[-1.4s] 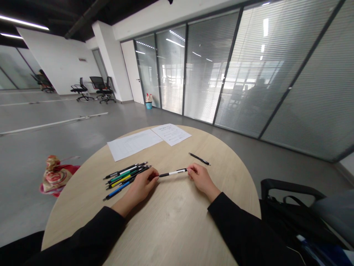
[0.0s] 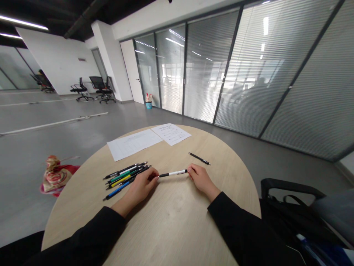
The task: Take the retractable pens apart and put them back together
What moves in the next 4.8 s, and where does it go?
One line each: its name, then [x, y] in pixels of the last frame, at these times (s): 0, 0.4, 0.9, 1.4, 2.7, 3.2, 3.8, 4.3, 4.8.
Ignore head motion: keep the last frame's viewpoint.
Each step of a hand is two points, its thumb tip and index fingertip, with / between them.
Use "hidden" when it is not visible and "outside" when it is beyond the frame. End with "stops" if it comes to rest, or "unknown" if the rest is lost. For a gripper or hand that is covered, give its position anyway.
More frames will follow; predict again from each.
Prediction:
right hand: [188, 169]/[190, 176] [188, 169]/[191, 177] [188, 168]/[190, 176] [186, 170]/[189, 178] [184, 177]/[184, 178] stops

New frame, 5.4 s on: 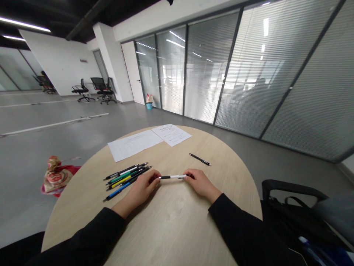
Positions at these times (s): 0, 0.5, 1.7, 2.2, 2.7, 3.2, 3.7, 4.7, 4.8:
white pen with black grip: [174, 177] [174, 177] [174, 176] [175, 176] [175, 176] [175, 175] [178, 170] [175, 175] [175, 175]
small metal pen cone tip: hidden hidden hidden hidden hidden [159, 174] [158, 179] [161, 184] [161, 184]

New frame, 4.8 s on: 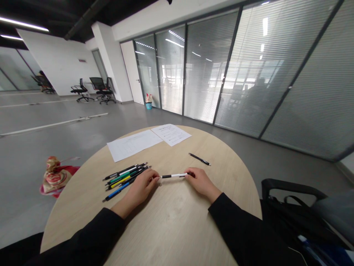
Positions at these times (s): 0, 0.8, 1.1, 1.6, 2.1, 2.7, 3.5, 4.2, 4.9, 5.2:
white pen with black grip: [175, 175] [184, 170] [182, 173] stops
thin ink refill: hidden [159, 167] [162, 171] [168, 176] [170, 179] [176, 178] stops
left hand: [158, 177]/[159, 181] [150, 171]/[149, 174] [154, 174]/[153, 178] [159, 177]/[158, 181] [159, 178]/[159, 182] [153, 179]/[152, 182] [153, 179]/[152, 182] [152, 175]/[151, 181] stops
right hand: [187, 176]/[184, 178] [194, 171]/[192, 173] [191, 174]/[189, 177] [187, 175]/[185, 176] [185, 179]/[184, 182] [190, 179]/[189, 183] [191, 174]/[191, 178] [191, 173]/[193, 179] [186, 181]/[187, 183] [188, 180]/[187, 184]

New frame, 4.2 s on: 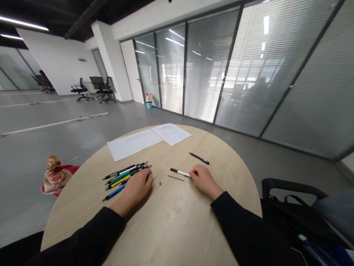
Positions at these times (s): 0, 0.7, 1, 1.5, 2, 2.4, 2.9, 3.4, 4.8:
thin ink refill: [176, 177] [176, 178] [175, 179] [170, 180] [167, 177] [161, 170] [158, 168] [160, 170] [161, 176]
left hand: [151, 175]/[151, 181] [153, 175]/[151, 182] [154, 175]/[152, 182] [159, 178]/[161, 175] [157, 176]/[158, 180] [152, 173]/[152, 176] [151, 172]/[150, 174] [151, 172]/[151, 174] [158, 177]/[158, 181]
right hand: [191, 172]/[193, 178] [186, 180]/[187, 183] [188, 180]/[187, 183] [183, 181]/[183, 183] [184, 178]/[182, 177] [190, 176]/[189, 178] [192, 174]/[191, 175] [193, 174]/[191, 175] [186, 177]/[182, 178]

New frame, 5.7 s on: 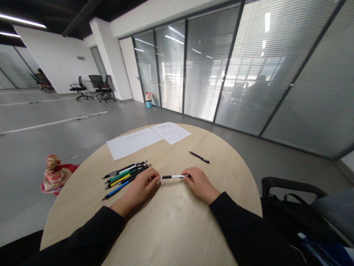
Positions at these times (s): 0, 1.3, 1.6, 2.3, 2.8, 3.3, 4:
left hand: [160, 177]/[159, 182] [154, 175]/[160, 175] [155, 176]/[159, 177] [152, 176]/[153, 180] [152, 176]/[151, 182] [153, 176]/[153, 180] [155, 175]/[156, 178]

